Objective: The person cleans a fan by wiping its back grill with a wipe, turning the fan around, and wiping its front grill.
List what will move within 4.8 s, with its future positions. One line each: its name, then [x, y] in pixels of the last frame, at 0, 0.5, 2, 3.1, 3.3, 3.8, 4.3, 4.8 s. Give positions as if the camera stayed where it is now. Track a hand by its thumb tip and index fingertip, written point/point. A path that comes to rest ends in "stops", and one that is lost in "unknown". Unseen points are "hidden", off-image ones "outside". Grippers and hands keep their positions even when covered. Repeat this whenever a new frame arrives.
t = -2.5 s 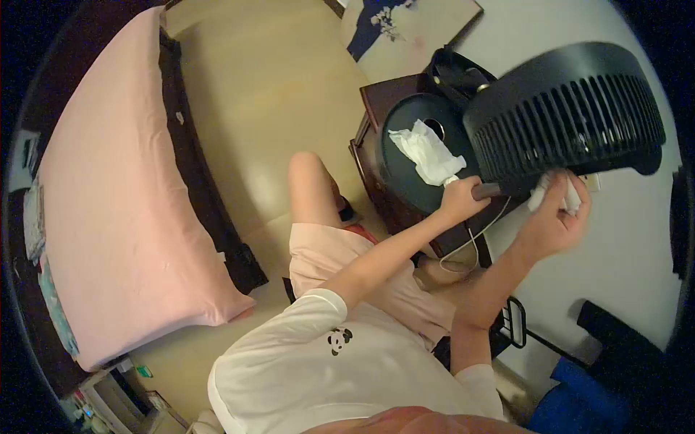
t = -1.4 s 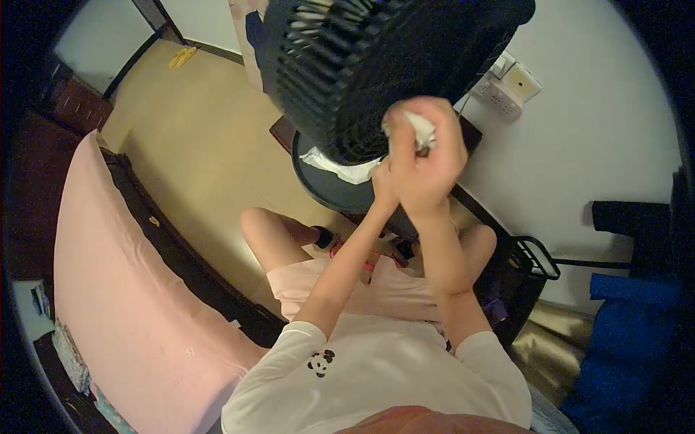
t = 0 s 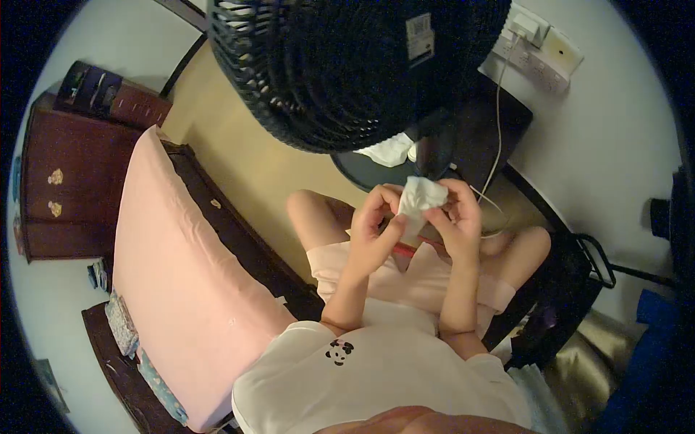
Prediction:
white folded cleaning wipe: [420, 199] [424, 205] [414, 221] [411, 212] [404, 210] [393, 188] [374, 146] [376, 142]
left hand: [406, 218]/[397, 213] [404, 220]/[399, 214] [405, 213]/[408, 203] [392, 205]/[392, 195] [387, 205]/[385, 193] [299, 213]/[288, 186] [298, 124]/[221, 87] [297, 120]/[231, 89]
right hand: [419, 213]/[434, 182] [425, 209]/[434, 189] [412, 218]/[415, 204] [401, 214]/[410, 201] [398, 213]/[405, 199] [372, 188]/[384, 169] [361, 139]/[365, 124] [375, 148]/[372, 126]

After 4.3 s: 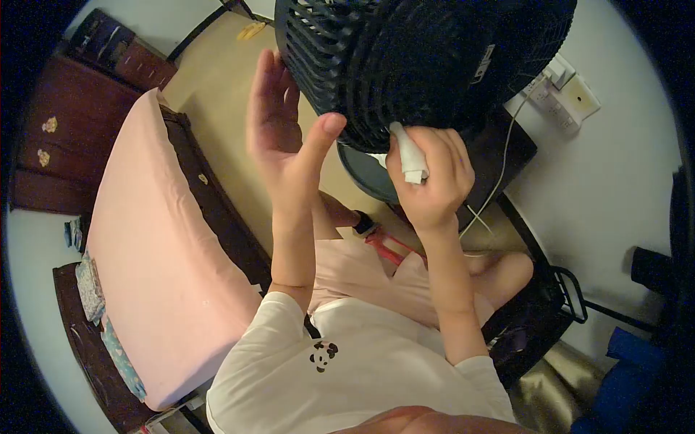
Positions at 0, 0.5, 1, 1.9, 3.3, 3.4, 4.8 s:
white folded cleaning wipe: [409, 154] [410, 150] [411, 149] [417, 142] [429, 137] [430, 138] [391, 159]
left hand: [350, 116]/[267, 55] [347, 111]/[277, 60] [347, 111]/[278, 58] [342, 110]/[280, 64] [341, 115]/[279, 67] [342, 114]/[281, 65] [354, 115]/[287, 64]
right hand: [395, 144]/[408, 131] [406, 156]/[412, 134] [409, 149]/[414, 132] [410, 154]/[420, 123] [430, 140]/[429, 121] [435, 141]/[434, 121] [385, 163]/[389, 140]

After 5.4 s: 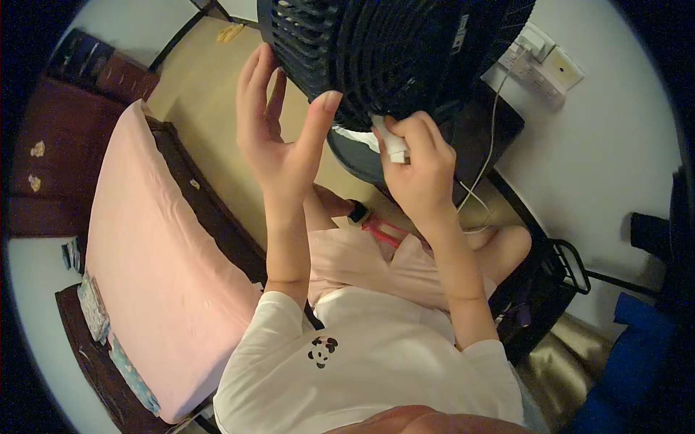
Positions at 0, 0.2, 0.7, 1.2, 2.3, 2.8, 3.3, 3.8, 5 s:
white folded cleaning wipe: [392, 141] [378, 136] [404, 137] [390, 131] [396, 158] [370, 143] [374, 139] [379, 142] [355, 118]
left hand: [333, 93]/[271, 48] [335, 92]/[274, 50] [335, 94]/[270, 50] [338, 93]/[270, 48] [335, 93]/[267, 51] [343, 95]/[272, 48] [342, 92]/[277, 46] [304, 83]/[271, 40] unknown
right hand: [380, 137]/[389, 131] [365, 125]/[380, 122] [394, 130]/[403, 118] [380, 134]/[382, 118] [388, 156]/[397, 139] [366, 142]/[368, 119] [368, 137]/[373, 121] [365, 136]/[379, 123] [337, 112]/[349, 98]

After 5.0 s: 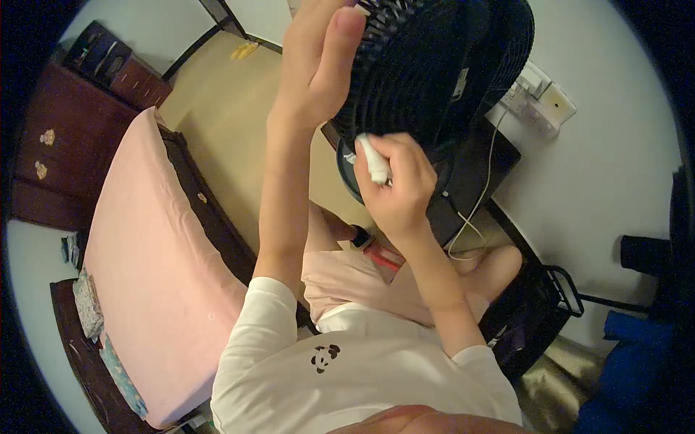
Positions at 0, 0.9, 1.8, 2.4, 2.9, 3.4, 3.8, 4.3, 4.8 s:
white folded cleaning wipe: [374, 161] [377, 164] [409, 174] [403, 117] [402, 110] [446, 143] [411, 110] [407, 101] [429, 88]
right hand: [359, 153]/[370, 144] [349, 154]/[371, 138] [377, 169]/[399, 155] [359, 108]/[379, 104] [363, 96]/[387, 98] [426, 128]/[454, 124] [391, 96]/[420, 96] [369, 85]/[395, 87] [409, 76]/[438, 78]

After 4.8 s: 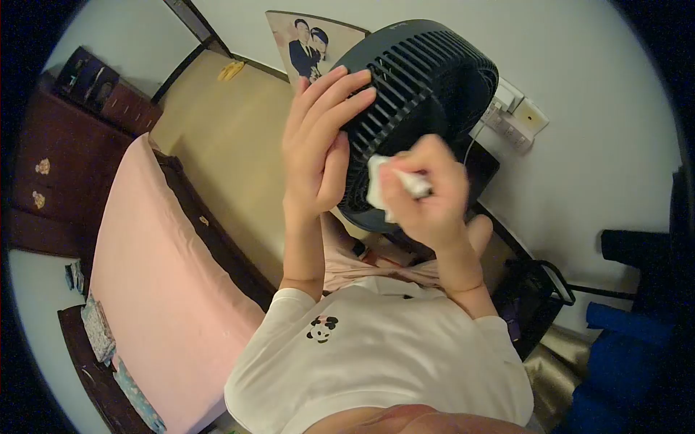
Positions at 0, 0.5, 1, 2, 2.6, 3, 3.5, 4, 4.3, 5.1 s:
white folded cleaning wipe: [393, 181] [403, 158] [407, 145] [472, 199] [450, 222] [438, 232] [429, 221] [449, 203] [441, 204] [452, 210]
right hand: [379, 174]/[400, 172] [398, 138]/[415, 140] [390, 124]/[410, 132] [482, 168]/[467, 170] [483, 225]/[469, 211] [454, 237]/[444, 225] [440, 232]/[452, 208] [454, 230]/[462, 223] [435, 259]/[433, 251] [455, 234]/[464, 229]

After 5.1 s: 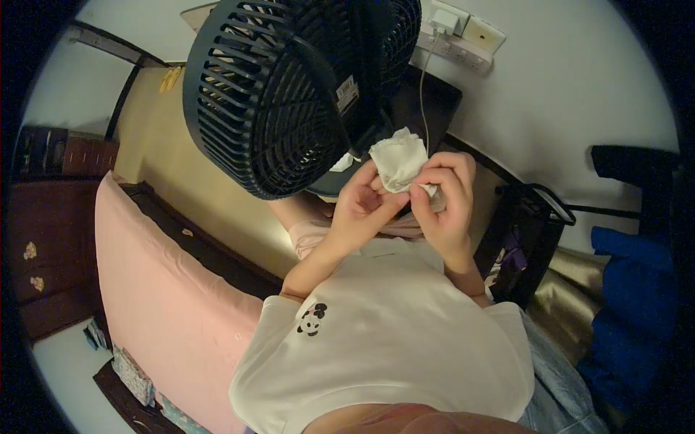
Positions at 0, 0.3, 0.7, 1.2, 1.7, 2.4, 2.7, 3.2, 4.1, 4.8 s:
white folded cleaning wipe: [401, 161] [399, 166] [414, 177] [419, 213] [409, 207] [407, 182] [375, 188] [308, 208] [302, 202] [334, 198]
left hand: [397, 192]/[395, 153] [395, 188]/[392, 156] [397, 196]/[394, 175] [391, 207]/[395, 191] [396, 215]/[378, 202] [231, 250]/[183, 225] [278, 193]/[211, 161] [248, 204]/[203, 158] [262, 189]/[212, 148] [278, 191]/[209, 153]
right hand: [411, 188]/[420, 181] [410, 185]/[429, 149] [410, 202]/[410, 170] [421, 215]/[419, 218] [434, 208]/[412, 183] [388, 184]/[391, 168] [357, 194]/[364, 177] [295, 203]/[301, 191] [291, 203]/[291, 187] [326, 193]/[330, 185]

